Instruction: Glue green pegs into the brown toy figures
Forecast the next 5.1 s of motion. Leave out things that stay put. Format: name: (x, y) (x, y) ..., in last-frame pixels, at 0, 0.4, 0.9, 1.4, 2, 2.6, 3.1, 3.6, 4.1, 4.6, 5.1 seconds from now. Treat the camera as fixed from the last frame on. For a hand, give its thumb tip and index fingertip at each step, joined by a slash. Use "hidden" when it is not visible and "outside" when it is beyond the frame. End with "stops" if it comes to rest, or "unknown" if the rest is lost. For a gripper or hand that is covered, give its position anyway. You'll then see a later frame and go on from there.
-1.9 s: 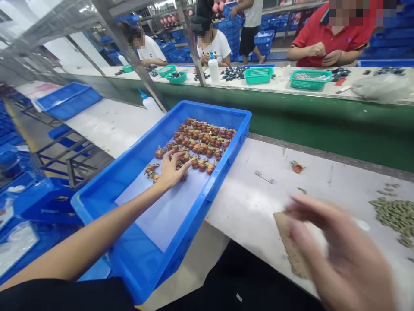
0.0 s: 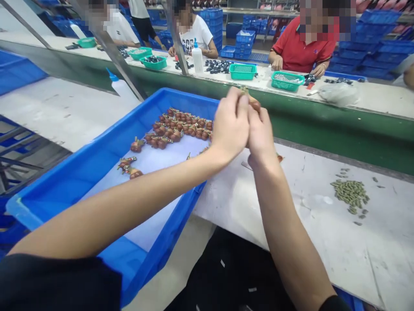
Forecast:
bunch of brown toy figures: (250, 99) (244, 159) (236, 156) stops
brown and green toy figure: hidden hidden hidden (257, 199) (255, 190) (285, 209) (293, 229) (274, 224) (272, 220) (273, 223) (279, 225)
small green peg: hidden hidden hidden hidden (341, 191) (362, 213) (315, 228) (304, 219) (299, 218) (297, 223) (306, 224)
left hand: (242, 99)/(248, 108) (243, 142)/(242, 147) (233, 153)/(232, 148) (242, 205)/(261, 201) (265, 196)/(250, 188) (286, 202)/(287, 209) (311, 226)/(309, 234) (284, 229)/(282, 227) (280, 222)/(272, 214) (285, 228)/(277, 218) (289, 226)/(285, 220)

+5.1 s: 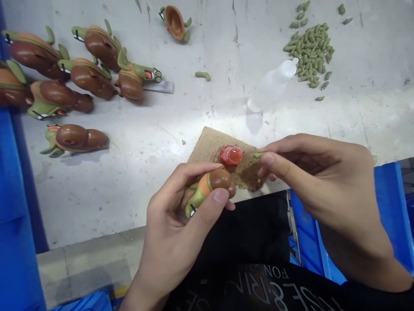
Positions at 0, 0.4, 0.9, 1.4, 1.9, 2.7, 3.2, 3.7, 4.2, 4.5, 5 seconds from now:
brown and green toy figure: (211, 189) (223, 189) (230, 191) (242, 205) (250, 201) (255, 193) (256, 193) (250, 197) (252, 201) (251, 200) (244, 196)
small green peg: (257, 155) (252, 167) (256, 170) (254, 177) (300, 162) (275, 170) (273, 170) (270, 176) (271, 181) (269, 182) (258, 174)
left hand: (227, 182)/(221, 169) (238, 188)/(238, 170) (246, 190)/(245, 174) (263, 207)/(260, 191) (261, 199)/(262, 182) (268, 196)/(261, 177) (271, 193)/(264, 177) (264, 198)/(262, 178) (264, 203)/(266, 184) (262, 202)/(266, 184) unknown
right hand: (258, 155)/(260, 158) (249, 170)/(251, 168) (252, 176)/(256, 170) (244, 185)/(253, 186) (296, 152)/(298, 162) (277, 163)/(272, 167) (274, 162)/(272, 165) (270, 171)/(272, 176) (273, 178)/(271, 181) (272, 180)/(269, 184) (289, 166)/(286, 159)

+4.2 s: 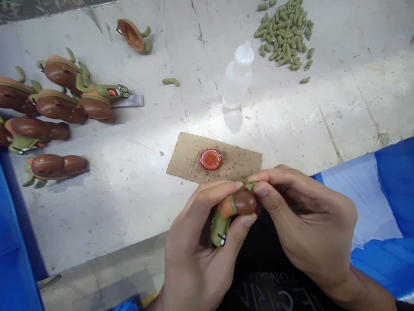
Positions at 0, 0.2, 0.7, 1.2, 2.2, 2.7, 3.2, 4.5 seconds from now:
brown and green toy figure: (232, 211) (232, 209) (220, 207) (204, 204) (223, 200) (212, 208) (182, 214) (188, 203)
small green peg: (250, 186) (250, 186) (234, 180) (216, 173) (237, 167) (229, 176) (196, 179) (194, 174)
small green peg: hidden hidden hidden (299, 74) (279, 178) (244, 206) (217, 193) (218, 183)
right hand: (252, 181)/(249, 186) (254, 183)/(249, 189) (264, 167)/(259, 159) (306, 81)/(294, 81) (264, 180)/(274, 179) (236, 210)/(241, 201) (222, 188)/(218, 195) (214, 181)/(217, 184)

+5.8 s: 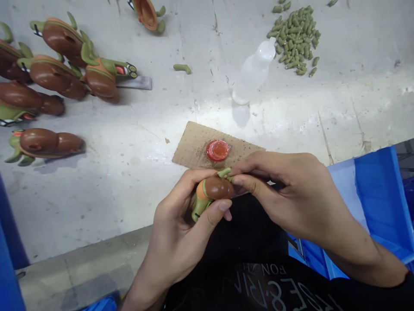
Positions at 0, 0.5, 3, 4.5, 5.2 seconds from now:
brown and green toy figure: (212, 193) (213, 180) outside stops
brown and green toy figure: (44, 143) (44, 143) (44, 143) (218, 205) (218, 211)
small green peg: (224, 172) (242, 160) hidden hidden hidden
small green peg: (231, 179) (265, 181) hidden hidden hidden
small green peg: hidden hidden hidden (278, 165) (243, 200)
left hand: (231, 195)/(227, 180) (247, 187)/(257, 199) unknown
right hand: (231, 175)/(228, 190) (261, 179)/(262, 184) (402, 80)/(379, 89) (278, 164)/(276, 159) (237, 203)/(241, 194)

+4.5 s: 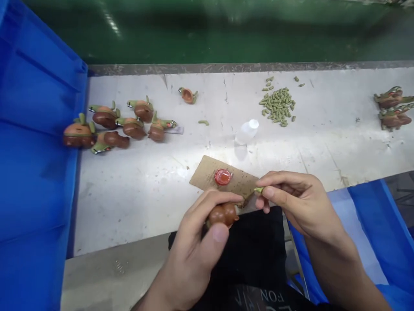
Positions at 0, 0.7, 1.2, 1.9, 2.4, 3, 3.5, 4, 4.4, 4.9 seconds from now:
brown and green toy figure: (222, 215) (220, 221) (199, 222) (202, 212) (213, 209) (217, 209) (220, 210) (220, 212) (205, 207) (208, 204)
small green peg: (258, 190) (237, 211) (228, 177) (229, 182) (230, 189) (228, 191) (228, 193) (230, 197) (215, 188) (218, 186)
left hand: (227, 216)/(236, 202) (234, 212)/(239, 218) (212, 223)/(201, 208) (208, 208)/(208, 199) (223, 207)/(221, 195) (227, 210)/(227, 195) (229, 211)/(229, 196) (228, 214)/(232, 199) (206, 200)/(206, 192) (212, 194)/(210, 193)
right hand: (258, 189)/(257, 186) (233, 213)/(236, 206) (237, 178)/(229, 186) (237, 181)/(231, 186) (230, 185)/(231, 189) (228, 188)/(230, 190) (228, 192)/(228, 194) (230, 197)/(229, 201) (285, 132)/(279, 127) (277, 121)/(269, 124)

